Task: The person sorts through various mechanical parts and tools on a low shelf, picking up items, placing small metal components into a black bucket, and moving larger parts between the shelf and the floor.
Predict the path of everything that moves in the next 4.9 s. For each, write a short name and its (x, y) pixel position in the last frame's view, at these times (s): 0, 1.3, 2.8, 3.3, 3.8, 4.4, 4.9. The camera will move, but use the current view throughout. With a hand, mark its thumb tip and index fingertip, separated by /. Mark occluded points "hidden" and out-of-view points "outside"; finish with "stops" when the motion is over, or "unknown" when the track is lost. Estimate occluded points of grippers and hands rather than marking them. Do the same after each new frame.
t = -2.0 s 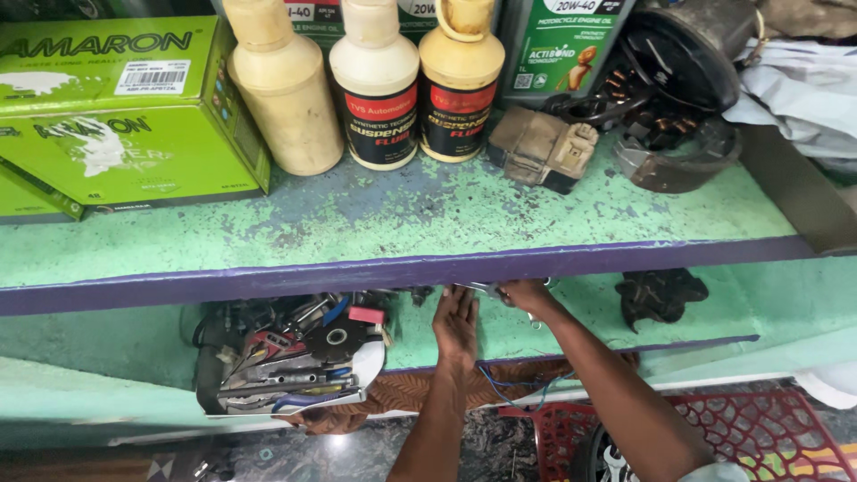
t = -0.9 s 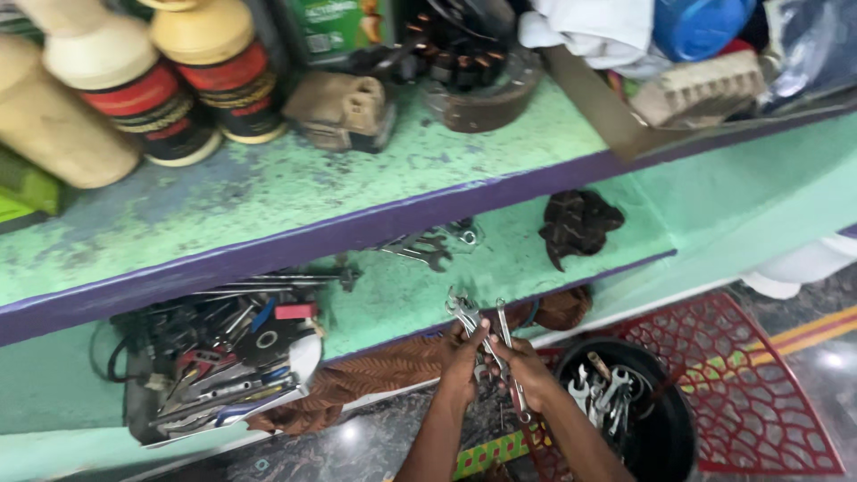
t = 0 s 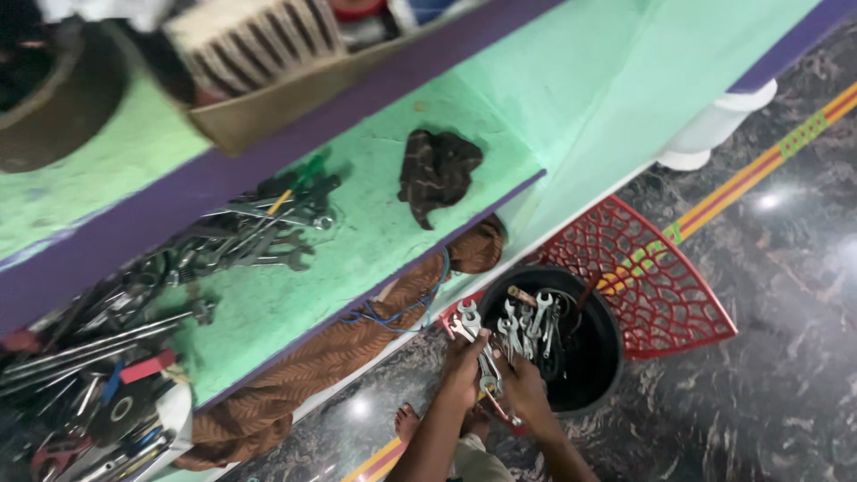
bunch of shiny steel spanners: (479, 351) (504, 337) stops
bunch of grey open-ended spanners: (268, 250) (268, 250) (268, 250) (268, 250) (268, 279) (269, 314) (276, 322)
left hand: (484, 332)/(485, 328) (502, 338)/(499, 326) (325, 320)/(330, 344) (221, 318)/(211, 306) (208, 331)/(205, 314) (213, 311)/(228, 312) (202, 325)/(209, 320)
right hand: (496, 355)/(500, 364) (511, 346)/(509, 344) (373, 308)/(367, 303) (243, 315)/(236, 296) (235, 286)/(222, 274) (222, 320)/(218, 308) (271, 249)/(264, 244)

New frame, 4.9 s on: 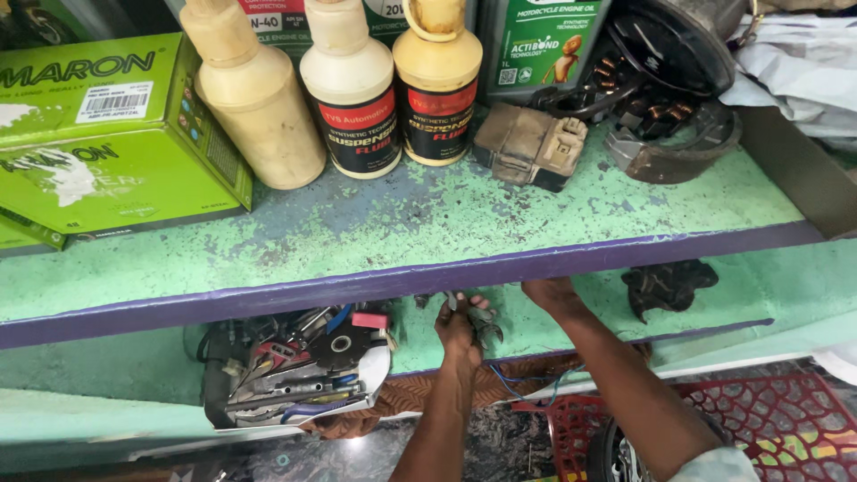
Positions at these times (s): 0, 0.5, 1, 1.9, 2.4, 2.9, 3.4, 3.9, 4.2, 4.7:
bunch of grey open-ended spanners: (479, 320) (478, 321) (477, 322) (490, 307) (611, 386) (691, 460) stops
left hand: (462, 295)/(465, 294) (459, 296)/(465, 297) (458, 295)/(464, 294) (474, 305)/(486, 303) (593, 385)/(602, 399) (653, 451)/(655, 471) (654, 465)/(650, 462) (646, 458)/(642, 454) (639, 451)/(635, 448) (656, 421)/(649, 435)
right hand: (525, 265)/(521, 259) (484, 281)/(489, 267) (478, 271)/(482, 261) (519, 322)/(520, 323) (613, 407)/(606, 394) (660, 470)/(658, 468) (659, 470)/(656, 465) (659, 471)/(658, 451) (666, 475)/(662, 460) (662, 452)/(655, 438)

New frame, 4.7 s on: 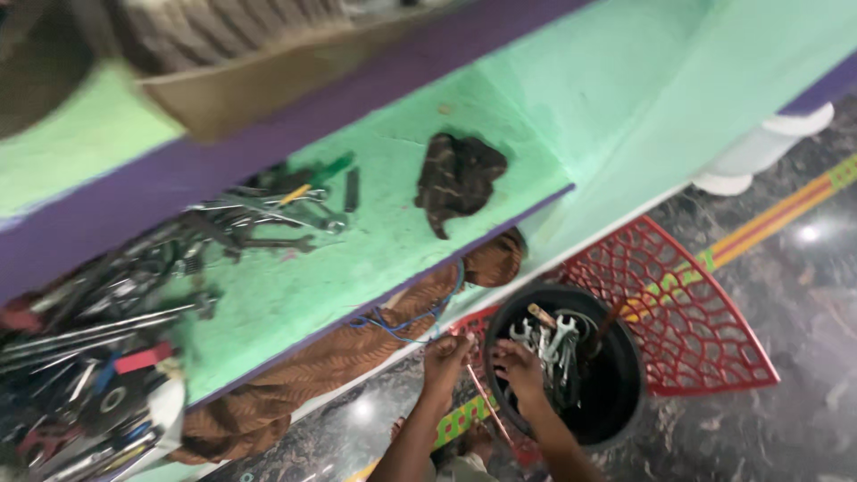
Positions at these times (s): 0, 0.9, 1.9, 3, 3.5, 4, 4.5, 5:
bunch of dark tarnished spanners: (261, 244) (261, 244) (255, 329) (225, 349) (217, 353) (237, 318) (361, 350) (493, 369)
left hand: (470, 338)/(469, 355) (213, 310)/(203, 297) (221, 314)/(224, 311) (166, 328)/(169, 328) (158, 334)/(169, 332) (167, 325)/(189, 319) (326, 342)/(353, 332) (493, 361)/(499, 357)
right hand: (504, 356)/(498, 345) (246, 322)/(235, 297) (224, 346)/(232, 332) (210, 265)/(223, 254) (217, 258)/(227, 245) (250, 281)/(249, 277) (362, 342)/(366, 322) (495, 383)/(496, 358)

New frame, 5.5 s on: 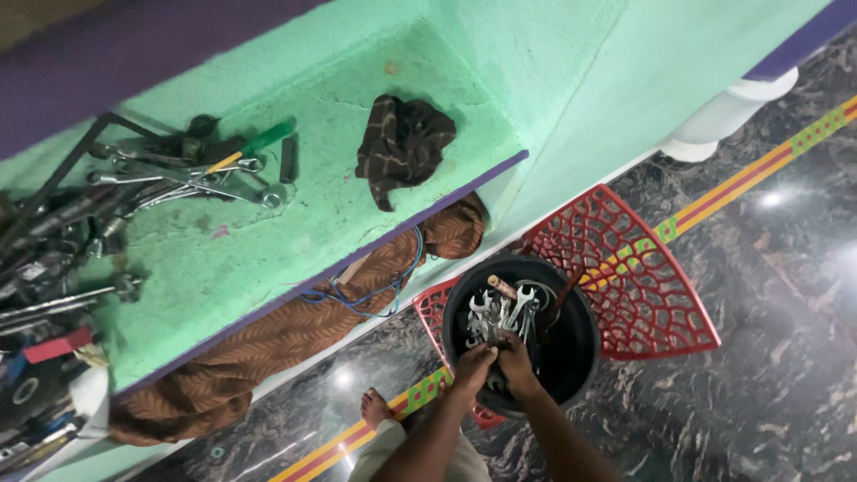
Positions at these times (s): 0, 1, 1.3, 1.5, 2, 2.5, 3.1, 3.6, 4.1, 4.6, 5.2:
green-handled screwdriver with yellow shaft: (252, 146) (252, 146) (252, 146) (252, 146) hidden hidden hidden hidden (263, 302) (247, 299) (240, 289)
bunch of long chrome ring spanners: (201, 181) (201, 181) (201, 181) (201, 181) (201, 181) hidden hidden hidden hidden hidden (243, 253)
left hand: (496, 349)/(503, 349) (487, 335)/(491, 335) (462, 321)/(462, 322) (388, 301)/(383, 305) (166, 284)/(157, 267) (138, 295)/(155, 278) (153, 296)/(163, 277) (171, 289)/(179, 270) (160, 293)/(186, 287) (132, 295)/(151, 287) (124, 291)/(133, 280)
right hand: (498, 345)/(493, 324) (511, 308)/(514, 301) (499, 313)/(496, 299) (450, 295)/(446, 282) (230, 264)/(223, 250) (231, 186)/(230, 166) (263, 156)/(264, 133) (235, 186)/(236, 159) (216, 233)/(222, 210) (235, 215)/(233, 195) (227, 258)/(236, 255)

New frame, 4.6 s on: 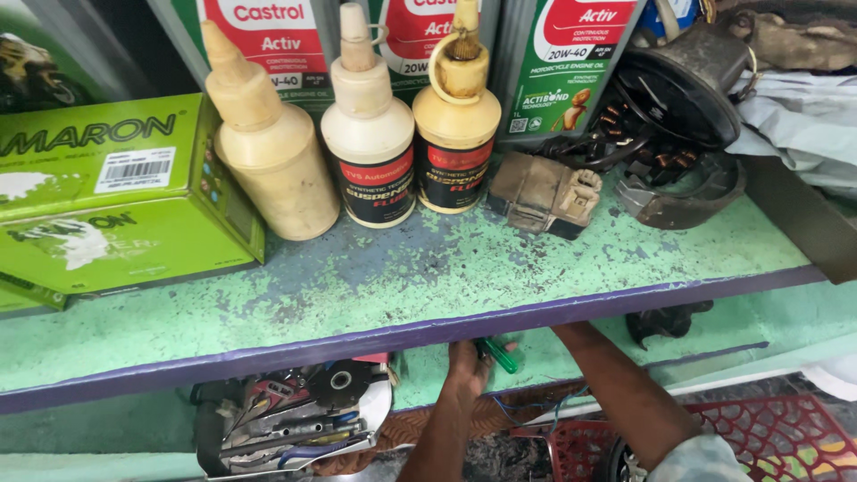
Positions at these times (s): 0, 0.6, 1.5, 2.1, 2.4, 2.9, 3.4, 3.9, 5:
green-handled screwdriver with yellow shaft: (498, 353) (503, 345) outside outside outside hidden hidden hidden hidden
bunch of long chrome ring spanners: hidden (530, 322) (676, 435) outside outside (646, 471) (655, 478) (655, 478) hidden
left hand: (473, 320)/(483, 320) (484, 318)/(486, 311) (687, 468)/(691, 461) outside outside outside/(628, 466) (638, 468)/(639, 464) (590, 395)/(595, 390) (522, 327)/(520, 316)
right hand: (519, 288)/(520, 273) (522, 321)/(522, 320) outside/(673, 476) outside outside outside outside (602, 397)/(597, 383) (547, 302)/(556, 286)

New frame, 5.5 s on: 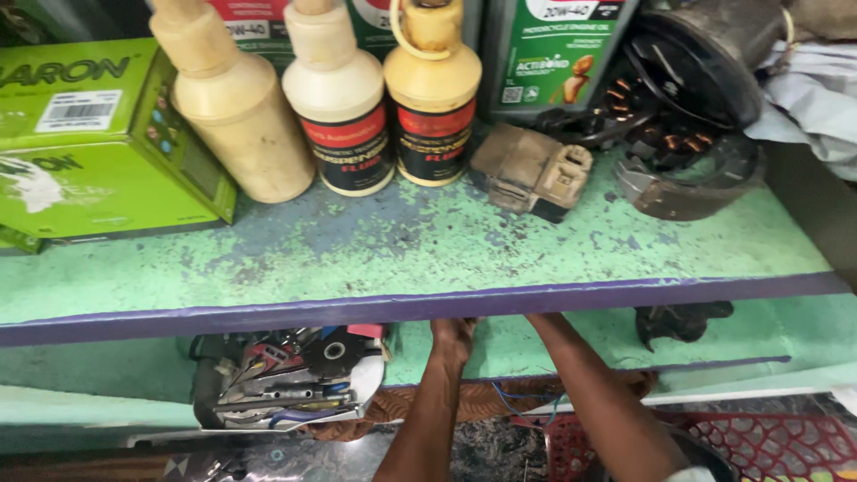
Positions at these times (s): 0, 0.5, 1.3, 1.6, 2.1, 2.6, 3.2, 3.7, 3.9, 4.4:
bunch of slim chrome spanners: hidden hidden hidden hidden (506, 308) (543, 352) (646, 443) outside outside outside
left hand: (444, 292)/(458, 286) (440, 298)/(454, 289) (439, 285)/(454, 283) (433, 286)/(451, 285) (464, 302)/(474, 295) (496, 330)/(508, 328) (602, 398)/(636, 428) (642, 477)/outside (628, 479)/outside outside
right hand: (501, 278)/(507, 260) (498, 277)/(503, 259) (503, 268)/(508, 249) (513, 265)/(517, 247) (518, 297)/(514, 288) (543, 375)/(536, 357) (650, 457)/(641, 435) outside outside outside

